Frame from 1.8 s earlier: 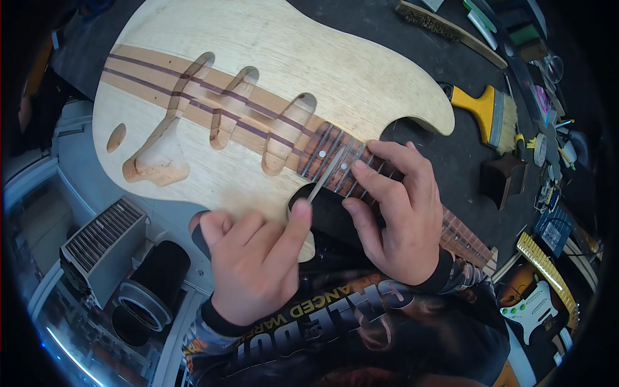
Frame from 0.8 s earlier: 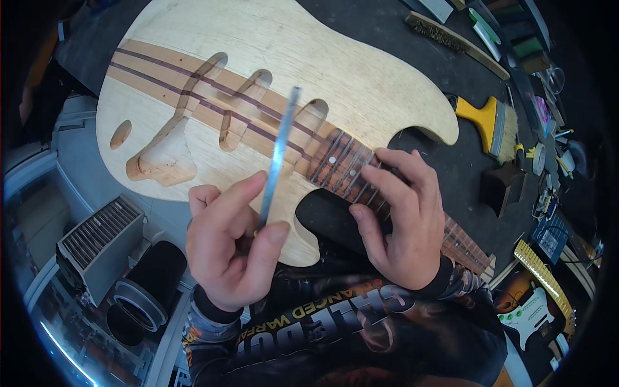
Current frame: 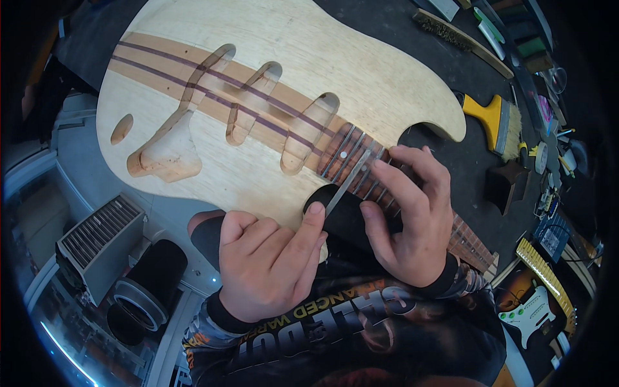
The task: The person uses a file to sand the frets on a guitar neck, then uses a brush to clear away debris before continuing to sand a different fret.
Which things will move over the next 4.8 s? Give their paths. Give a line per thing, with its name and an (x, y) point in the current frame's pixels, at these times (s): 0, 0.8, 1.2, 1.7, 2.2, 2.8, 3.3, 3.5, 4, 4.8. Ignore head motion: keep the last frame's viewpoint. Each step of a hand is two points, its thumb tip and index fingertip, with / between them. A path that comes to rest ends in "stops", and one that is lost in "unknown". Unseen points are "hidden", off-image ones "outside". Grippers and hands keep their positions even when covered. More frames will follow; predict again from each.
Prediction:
thin metal file: (344, 188) (337, 176) (332, 184) (355, 144) (355, 153) (355, 141) (355, 155) (348, 157) (351, 157) (328, 145)
left hand: (312, 234)/(319, 197) (297, 238)/(319, 193) (298, 240)/(317, 197) (304, 219)/(329, 171) (313, 225)/(337, 173) (309, 226)/(336, 174) (310, 218)/(338, 178) (301, 227)/(324, 184) (309, 230)/(333, 180) (298, 209)/(306, 164)
right hand: (372, 203)/(378, 157) (374, 200)/(352, 164) (366, 204)/(353, 162) (373, 200)/(355, 162) (368, 201)/(364, 156) (365, 203)/(360, 160) (369, 201)/(365, 159) (366, 202)/(360, 161) (374, 198)/(365, 159) (368, 197)/(387, 165)

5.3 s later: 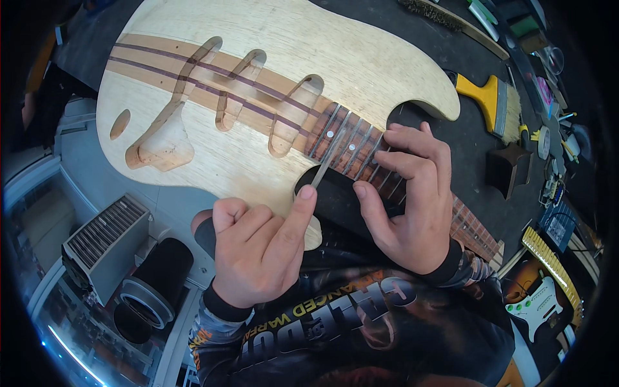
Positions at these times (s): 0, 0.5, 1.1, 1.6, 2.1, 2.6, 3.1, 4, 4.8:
thin metal file: (328, 158) (303, 110) (320, 147) (338, 134) (335, 140) (318, 164) (348, 116) (323, 151) (335, 128)
left hand: (291, 223)/(308, 181) (273, 174)/(277, 123) (283, 205)/(294, 164) (293, 206)/(311, 159) (292, 210)/(314, 160) (285, 226)/(301, 179) (301, 198)/(325, 146) (286, 217)/(304, 169) (290, 203)/(308, 157)
right hand: (362, 183)/(380, 153) (355, 193)/(353, 142) (364, 192)/(340, 141) stops

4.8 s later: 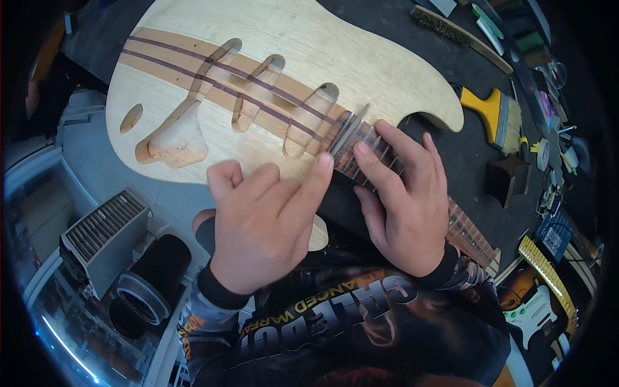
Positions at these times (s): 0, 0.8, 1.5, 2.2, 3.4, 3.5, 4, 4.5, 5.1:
thin metal file: (346, 134) (341, 160) (342, 144) (339, 143) (328, 161) (353, 118) (341, 147) (277, 186) (256, 150)
left hand: (298, 205)/(319, 161) (306, 204)/(317, 173) (305, 211)/(325, 158) (303, 201)/(327, 158) (297, 215)/(318, 170) (311, 197)/(335, 145) (302, 208)/(325, 167) (260, 228)/(259, 201) (230, 202)/(239, 171)

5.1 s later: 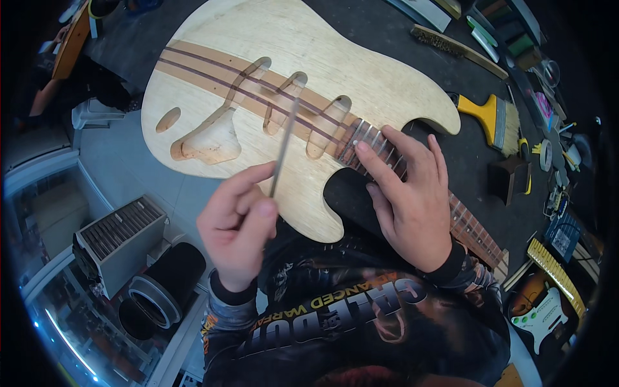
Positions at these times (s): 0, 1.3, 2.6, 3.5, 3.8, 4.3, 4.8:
thin metal file: (283, 150) (352, 142) (338, 170) (362, 125) (351, 145) (357, 142) (335, 169)
left hand: (259, 193)/(268, 168) (316, 202)/(333, 162) (302, 223)/(320, 184) (321, 193)/(341, 151) (316, 204)/(333, 166) (319, 203)/(339, 162) (304, 219)/(320, 180)
right hand: (379, 185)/(358, 143) (371, 188)/(352, 152) stops

